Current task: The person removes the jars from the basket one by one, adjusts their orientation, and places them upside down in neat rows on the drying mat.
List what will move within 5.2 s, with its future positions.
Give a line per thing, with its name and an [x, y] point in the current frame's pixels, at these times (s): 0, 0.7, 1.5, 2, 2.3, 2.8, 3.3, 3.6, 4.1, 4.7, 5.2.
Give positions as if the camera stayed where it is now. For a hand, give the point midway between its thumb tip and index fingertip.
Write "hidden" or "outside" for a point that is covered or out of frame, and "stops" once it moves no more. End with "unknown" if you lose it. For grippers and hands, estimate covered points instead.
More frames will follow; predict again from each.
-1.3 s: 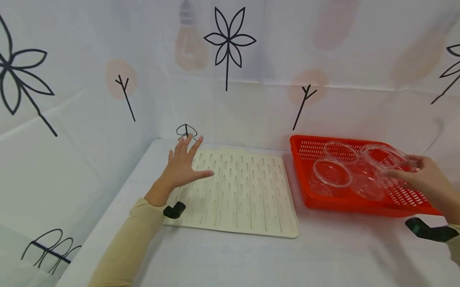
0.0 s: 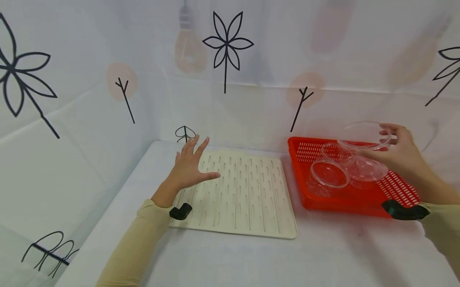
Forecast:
clear plastic jar: [364, 151] [338, 149] [319, 146] [308, 145] [300, 145] [290, 146] [278, 148] [272, 149] [265, 154] stops
right hand: [377, 136] [346, 134] [325, 136] [311, 139] [304, 142] [294, 145] [285, 148] [281, 151] [275, 155] [274, 157] [286, 149]

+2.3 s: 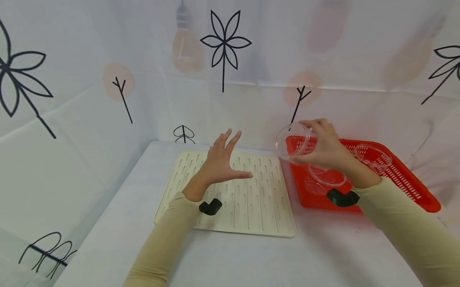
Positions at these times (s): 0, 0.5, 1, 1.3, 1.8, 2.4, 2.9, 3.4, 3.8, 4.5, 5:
clear plastic jar: [298, 143] [288, 145] [276, 147] [270, 148] [264, 153] [261, 155] [264, 154] [264, 153] [264, 151] [266, 147] [265, 146]
left hand: [252, 154] [261, 154] [266, 154] [268, 155] [268, 155] [268, 156] [260, 155] [254, 154] stops
right hand: [302, 141] [293, 144] [284, 147] [279, 149] [273, 154] [273, 156] [285, 148] [291, 146] [292, 150] [281, 162] [280, 158]

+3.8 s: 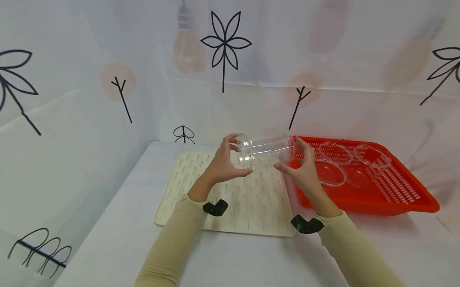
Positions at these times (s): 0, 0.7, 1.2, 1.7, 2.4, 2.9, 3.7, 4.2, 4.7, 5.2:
clear plastic jar: [264, 151] [266, 147] [266, 146] [264, 145] [262, 145] [260, 145] [259, 147] [252, 147] [240, 150] [229, 152]
left hand: [252, 153] [251, 152] [251, 153] [252, 155] [251, 160] [250, 160] [213, 168] [194, 182] [183, 197] [175, 208]
right hand: [292, 151] [281, 162] [280, 158] [283, 151] [280, 147] [278, 146] [276, 147] [270, 146] [254, 152] [242, 152]

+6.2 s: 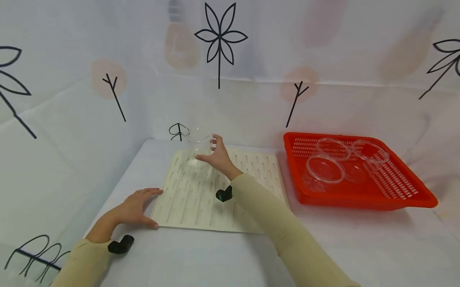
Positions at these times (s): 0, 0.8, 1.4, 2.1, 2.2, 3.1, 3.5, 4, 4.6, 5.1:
clear plastic jar: [197, 149] [191, 153] [189, 153] stops
right hand: [211, 145] [204, 149] [204, 150] [212, 146] [213, 147] [227, 156] [242, 154] [265, 149] [306, 140] [333, 136]

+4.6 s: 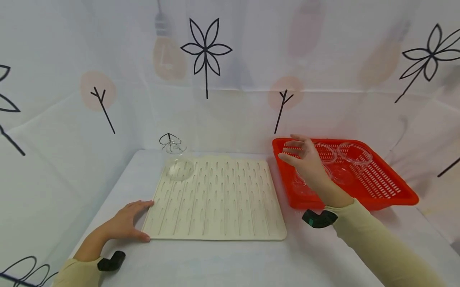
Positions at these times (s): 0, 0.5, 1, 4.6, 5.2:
right hand: [293, 144] [318, 139] [340, 137] unknown

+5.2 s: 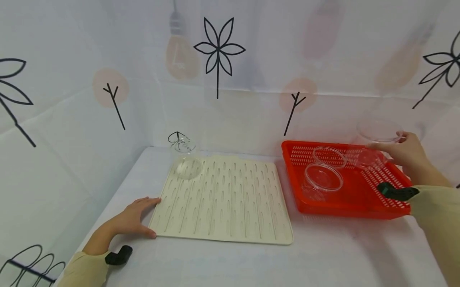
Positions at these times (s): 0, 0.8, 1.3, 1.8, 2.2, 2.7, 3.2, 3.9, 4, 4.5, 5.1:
clear plastic jar: hidden hidden [345, 139] [334, 140] [323, 139] [312, 139] [305, 139] [290, 140] [287, 140] [277, 142] [266, 147]

